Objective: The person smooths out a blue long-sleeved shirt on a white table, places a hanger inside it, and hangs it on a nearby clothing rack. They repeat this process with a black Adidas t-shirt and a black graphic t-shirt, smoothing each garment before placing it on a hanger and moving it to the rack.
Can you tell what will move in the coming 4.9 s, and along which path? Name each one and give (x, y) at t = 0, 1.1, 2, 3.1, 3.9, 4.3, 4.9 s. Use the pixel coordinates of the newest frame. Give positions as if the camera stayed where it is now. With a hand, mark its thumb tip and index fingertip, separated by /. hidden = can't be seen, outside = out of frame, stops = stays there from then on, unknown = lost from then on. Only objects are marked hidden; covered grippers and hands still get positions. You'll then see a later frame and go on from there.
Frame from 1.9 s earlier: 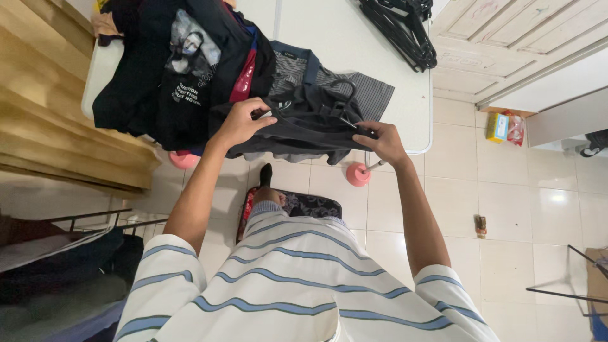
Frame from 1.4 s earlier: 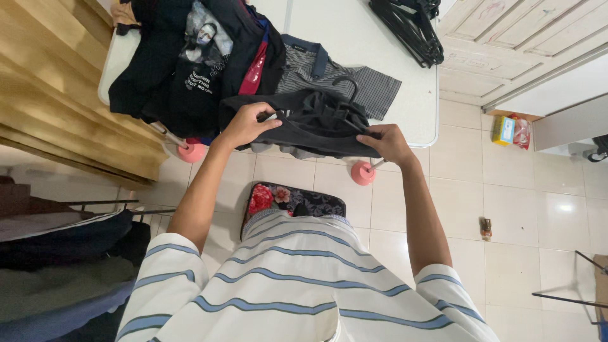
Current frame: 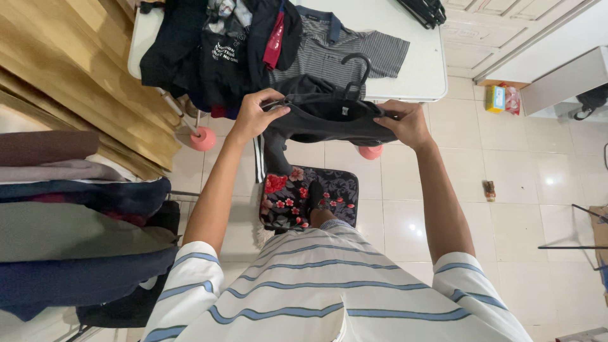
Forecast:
black Adidas t-shirt: (323, 122) (307, 163) (324, 127) (300, 175) (221, 214) (177, 251) (122, 212)
black plastic hanger: (350, 92) (321, 95) (330, 75) (279, 119) (179, 174) (134, 201) (69, 158)
left hand: (288, 110)/(284, 103) (268, 118)/(257, 120) (277, 109)/(269, 106) (240, 167)/(231, 163) (154, 228)/(147, 218) (91, 260)/(93, 246) (17, 204)/(21, 192)
right hand: (377, 119)/(376, 108) (351, 116)/(354, 105) (369, 89)/(368, 84) (326, 123)/(317, 106) (227, 158)/(221, 154) (181, 186)/(176, 181) (125, 146)/(121, 141)

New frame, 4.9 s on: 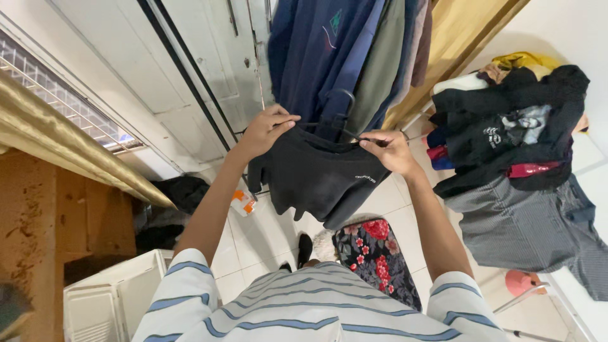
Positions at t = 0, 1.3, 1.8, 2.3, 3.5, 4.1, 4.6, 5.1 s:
black Adidas t-shirt: (318, 178) (318, 34) outside outside outside outside outside (251, 88)
black plastic hanger: (334, 123) outside outside outside outside outside hidden hidden
left hand: (293, 124)/(299, 118) outside outside outside outside outside outside (316, 69)/(318, 69)
right hand: (362, 144)/(362, 139) outside outside outside outside outside outside (343, 109)/(346, 109)

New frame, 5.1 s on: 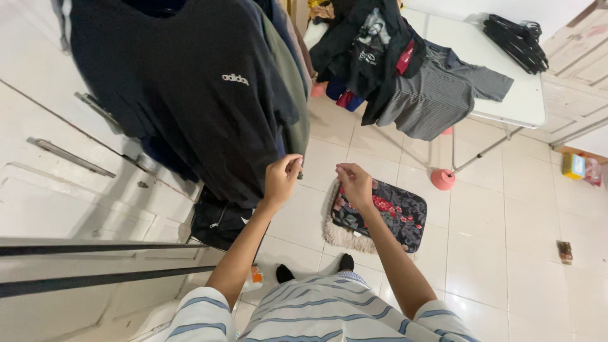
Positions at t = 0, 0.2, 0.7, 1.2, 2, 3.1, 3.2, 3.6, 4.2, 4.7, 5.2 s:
left hand: (301, 160)/(301, 157) (316, 183)/(316, 180) (368, 198)/(368, 197) (394, 200)/(393, 197) (393, 168)/(392, 165) (374, 94)/(371, 94) (378, 89)/(374, 89) (384, 81)/(371, 72) (380, 69)/(377, 69) (388, 50)/(375, 37) (386, 30)/(380, 27)
right hand: (339, 170)/(339, 166) (367, 188)/(366, 185) (429, 206)/(424, 204) (466, 211)/(461, 210) (482, 183)/(477, 182) (449, 98)/(449, 97) (447, 91)/(448, 90) (432, 85)/(432, 78) (429, 96)/(426, 89) (426, 99)/(424, 92) (409, 64)/(409, 50)

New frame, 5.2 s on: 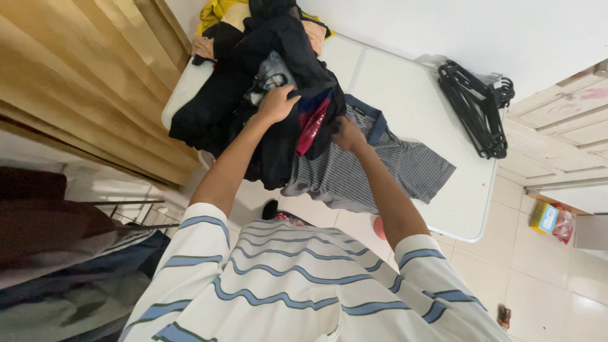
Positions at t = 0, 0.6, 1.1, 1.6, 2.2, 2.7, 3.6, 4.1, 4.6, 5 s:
black long-sleeved graphic shirt: (257, 109) (253, 106) (253, 102) (278, 122) (286, 125) (330, 120) (322, 124) (345, 120) (345, 119) (361, 114)
left hand: (299, 96)/(294, 89) (271, 73)/(265, 55) (248, 81)/(243, 59) (276, 115)/(260, 86) (265, 94)/(264, 87) (301, 85)/(302, 90) (329, 141)/(313, 109) (332, 98)/(331, 88) (337, 97)/(331, 82) (336, 55)/(335, 52)
right hand: (333, 136)/(339, 117) (305, 91)/(310, 85) (329, 50)/(325, 48) (347, 99)/(354, 104) (316, 129)/(331, 124) (391, 100)/(408, 102) (340, 122)/(346, 121) (353, 136)/(362, 142) (424, 127)/(420, 122) (468, 130)/(456, 128)

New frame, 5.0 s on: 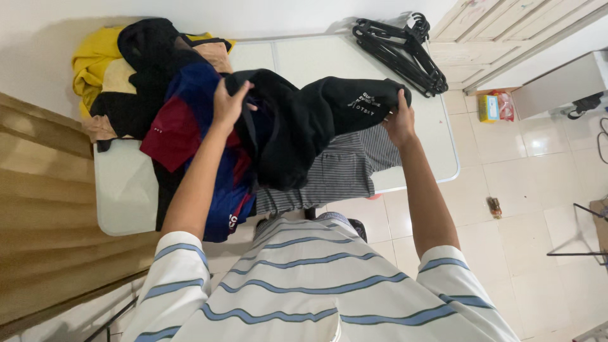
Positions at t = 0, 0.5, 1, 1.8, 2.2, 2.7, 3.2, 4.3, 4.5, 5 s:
black long-sleeved graphic shirt: (299, 119) (291, 83) (278, 84) (283, 91) (284, 95) (309, 115) (314, 123) (302, 122) (298, 123) (298, 127)
left hand: (246, 83)/(243, 79) (197, 32)/(181, 30) (238, 102)/(213, 87) (252, 134)/(239, 134) (252, 118)/(240, 118) (249, 138)/(234, 131) (257, 183)/(250, 175) (335, 153)/(330, 126) (334, 154)/(329, 127) (351, 119)/(336, 98)
right hand: (402, 91)/(390, 91) (426, 34)/(431, 23) (348, 96)/(356, 80) (332, 104)/(337, 110) (341, 101)/(342, 91) (387, 117)/(393, 111) (379, 164)/(383, 161) (373, 109)/(377, 96) (381, 95)/(386, 82) (379, 87)/(378, 74)

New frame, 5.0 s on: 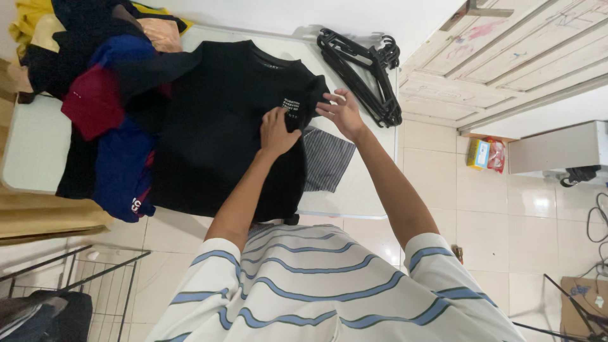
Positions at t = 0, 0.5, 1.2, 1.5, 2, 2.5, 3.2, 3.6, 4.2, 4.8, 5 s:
black long-sleeved graphic shirt: (237, 128) (230, 136) (224, 140) (232, 135) (233, 134) (228, 136) (251, 125) (259, 125) (269, 139) (265, 119) (268, 113)
left hand: (297, 132)/(285, 107) (293, 112)/(293, 104) (292, 105)/(296, 98) (319, 132)/(318, 117) (311, 147)/(306, 135) (300, 160)/(295, 145) (201, 156)/(191, 149) (189, 169)/(181, 163) (193, 188)/(184, 185) (224, 168)/(220, 145) (226, 162)/(223, 140)
right hand: (330, 105)/(335, 92) (313, 129)/(319, 113) (319, 97)/(322, 64) (359, 106)/(360, 90) (341, 161)/(350, 147) (393, 126)/(394, 126) (315, 165)/(320, 167) (312, 181)/(324, 175) (330, 204)/(342, 194) (235, 168)/(241, 146) (259, 169)/(263, 145)

